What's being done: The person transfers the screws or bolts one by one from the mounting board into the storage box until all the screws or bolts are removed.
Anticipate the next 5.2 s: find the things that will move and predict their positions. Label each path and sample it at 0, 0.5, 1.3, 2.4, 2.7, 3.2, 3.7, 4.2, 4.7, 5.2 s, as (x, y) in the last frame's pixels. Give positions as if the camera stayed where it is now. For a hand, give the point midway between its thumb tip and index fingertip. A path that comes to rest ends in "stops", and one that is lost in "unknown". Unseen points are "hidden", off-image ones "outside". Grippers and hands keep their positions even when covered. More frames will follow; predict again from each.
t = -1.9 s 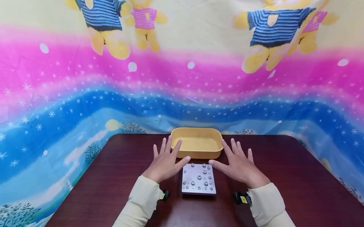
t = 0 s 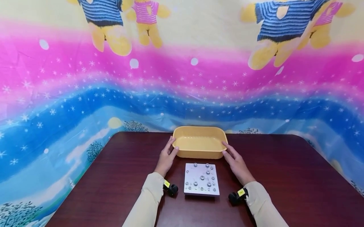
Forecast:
right hand: (225, 147) (226, 148) (225, 153) (216, 166) (214, 167) stops

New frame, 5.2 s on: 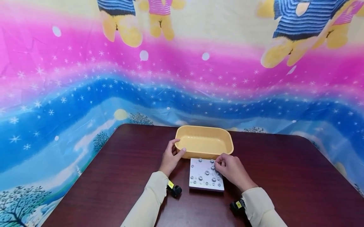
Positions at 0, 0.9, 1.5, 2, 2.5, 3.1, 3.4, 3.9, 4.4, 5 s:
small silver screw: (216, 163) (217, 163) (217, 163) (217, 162) (215, 151) (216, 144) (214, 144) (214, 145) (209, 152) (209, 152)
right hand: (218, 164) (219, 164) (220, 162) (221, 159) (220, 148) (220, 142) stops

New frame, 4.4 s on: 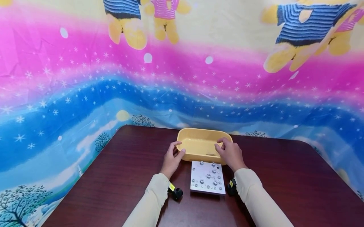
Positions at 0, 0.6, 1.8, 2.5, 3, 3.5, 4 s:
right hand: (218, 144) (219, 144) (221, 154) (224, 175) (223, 179) stops

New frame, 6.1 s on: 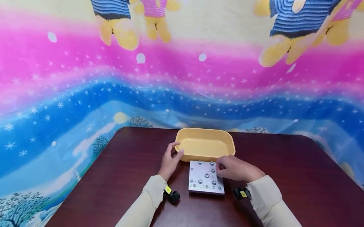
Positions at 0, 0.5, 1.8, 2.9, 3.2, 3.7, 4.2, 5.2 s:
small silver screw: (218, 175) (217, 174) (211, 155) (212, 146) (212, 148) (211, 149) stops
right hand: (219, 173) (219, 172) (214, 154) (215, 145) (214, 147) (214, 147) (214, 145) (215, 143)

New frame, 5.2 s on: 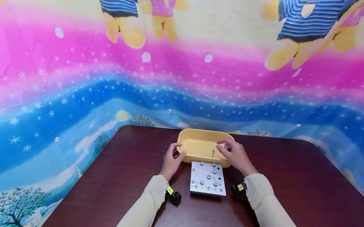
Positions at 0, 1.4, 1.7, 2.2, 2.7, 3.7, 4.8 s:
right hand: (219, 145) (227, 187) (226, 191) (225, 191) (226, 191) (228, 188) (228, 186)

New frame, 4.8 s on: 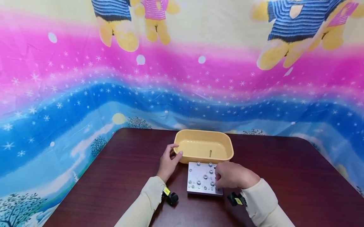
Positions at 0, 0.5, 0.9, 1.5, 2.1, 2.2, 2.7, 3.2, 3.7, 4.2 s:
small silver screw: (218, 189) (218, 188) (217, 186) (210, 166) (215, 152) (215, 151) (210, 150) (207, 152) stops
right hand: (224, 185) (221, 183) (219, 181) (215, 162) (220, 150) (220, 149) (214, 148) (210, 151) stops

